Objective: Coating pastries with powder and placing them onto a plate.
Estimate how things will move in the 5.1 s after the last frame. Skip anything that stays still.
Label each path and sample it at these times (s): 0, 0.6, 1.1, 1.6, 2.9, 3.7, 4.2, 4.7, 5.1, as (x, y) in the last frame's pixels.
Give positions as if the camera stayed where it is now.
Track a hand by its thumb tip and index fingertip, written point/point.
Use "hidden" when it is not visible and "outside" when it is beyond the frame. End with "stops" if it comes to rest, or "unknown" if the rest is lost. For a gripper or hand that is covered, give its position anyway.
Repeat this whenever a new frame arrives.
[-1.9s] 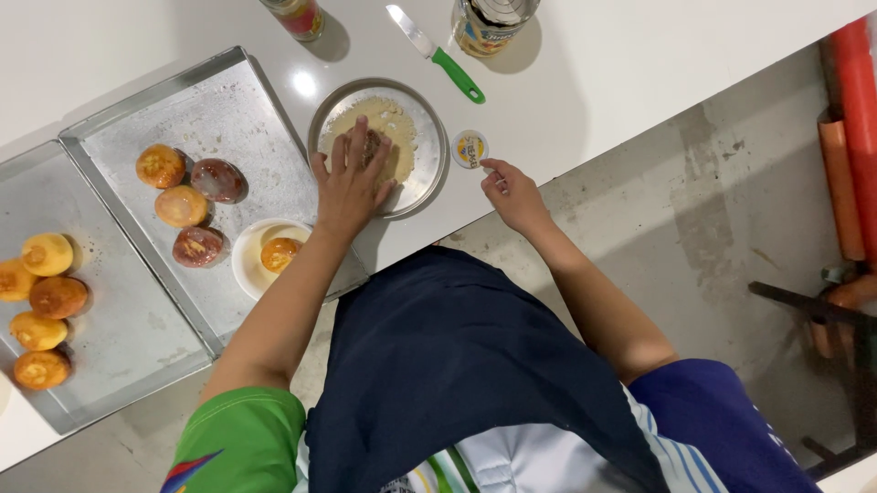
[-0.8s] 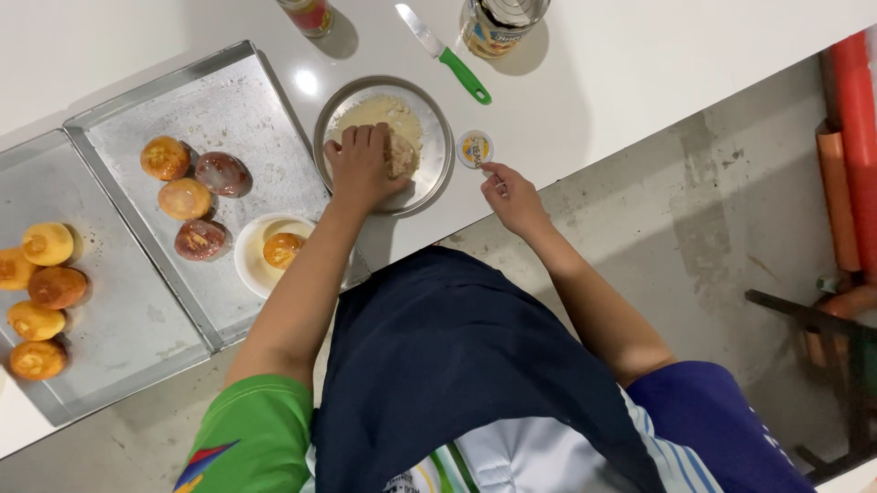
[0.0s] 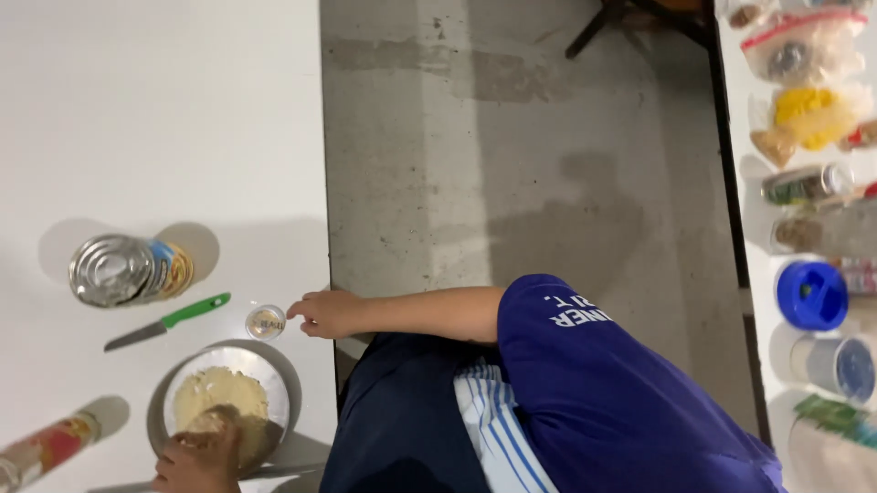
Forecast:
large cream plate: hidden hidden outside outside outside outside (164, 196) (244, 184) (250, 215)
left hand: (230, 428)/(184, 448) (227, 454)/(178, 461) outside outside outside unknown
right hand: (304, 329)/(289, 319) (315, 381)/(301, 369) (254, 406)/(236, 398) (204, 476)/(198, 471) outside outside (266, 166)/(256, 170) (326, 162)/(317, 158) (333, 194)/(339, 193)

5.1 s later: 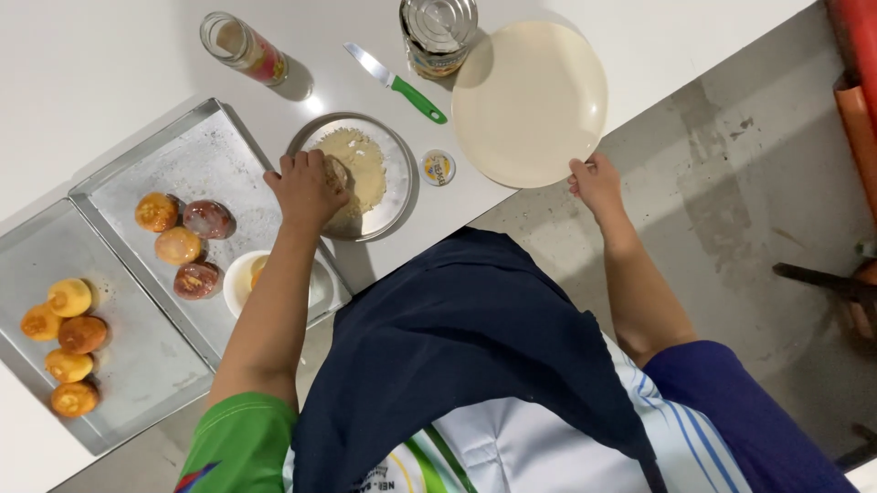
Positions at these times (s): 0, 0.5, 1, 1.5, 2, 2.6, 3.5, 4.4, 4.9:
light brown powder-coated pastry: (332, 174) (480, 132) (504, 125) (504, 110) stops
dark reddish-brown pastry: (208, 219) (208, 219) (208, 219) (208, 219) (217, 213) (214, 208) (343, 153) (350, 162) (338, 162)
left hand: (343, 198)/(319, 159) (478, 155)/(469, 115) (483, 141)/(481, 103) (223, 217)/(183, 198) (239, 226)/(199, 199) (235, 220)/(190, 201) (360, 181)/(326, 133) (364, 181)/(340, 157) (346, 176)/(324, 159)
right hand: (576, 161)/(577, 164) (595, 194)/(593, 195) (553, 215)/(551, 216) (467, 200)/(464, 197) (445, 206)/(446, 203) (461, 202)/(462, 202) (489, 188)/(487, 190) (492, 197)/(491, 198) (492, 198)/(492, 197)

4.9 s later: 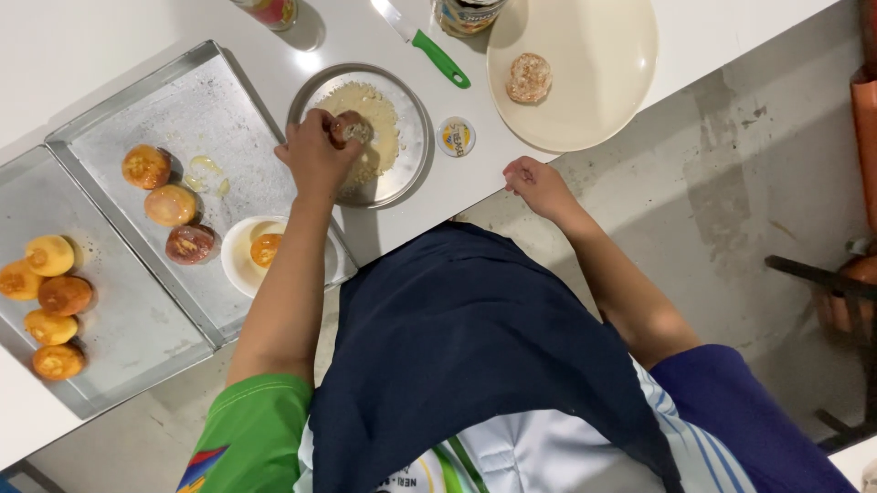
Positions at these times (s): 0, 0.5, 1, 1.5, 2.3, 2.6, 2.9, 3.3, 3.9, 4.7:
dark reddish-brown pastry: (348, 130) (366, 133) (363, 137) (368, 114) (367, 130) (364, 132) (341, 127) (344, 131) (344, 131) (363, 133)
left hand: (355, 146)/(333, 125) (377, 155)/(352, 118) (373, 155)/(342, 122) (385, 129)/(352, 96) (379, 148)/(346, 102) (374, 148)/(341, 105) (348, 141)/(311, 100) (363, 188)/(319, 174) (336, 146)/(331, 136) (381, 154)/(334, 119)

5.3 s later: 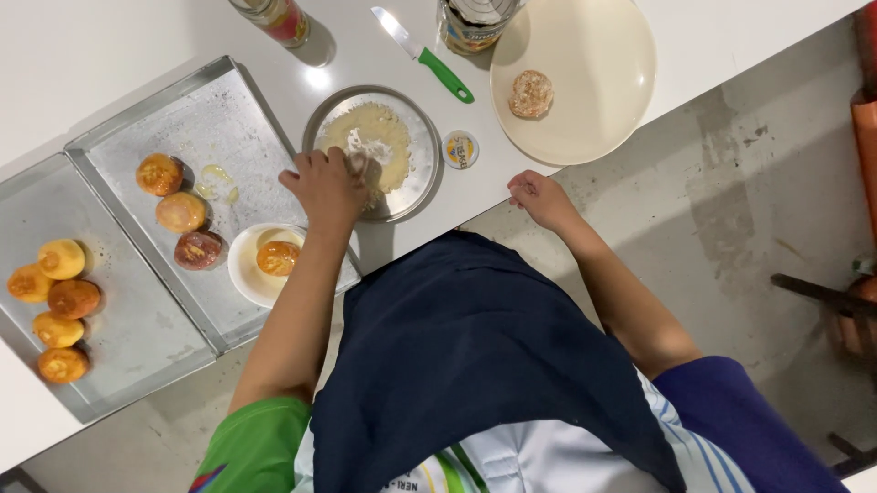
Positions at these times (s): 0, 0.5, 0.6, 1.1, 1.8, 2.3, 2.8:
dark reddish-brown pastry: (359, 170) (367, 170) (368, 170) (374, 155) stops
left hand: (365, 183)/(342, 162) (370, 187)/(350, 157) (375, 186)/(354, 157) (382, 182)/(359, 132) (404, 143)/(375, 103) (369, 128)/(366, 134) (362, 154)/(359, 148)

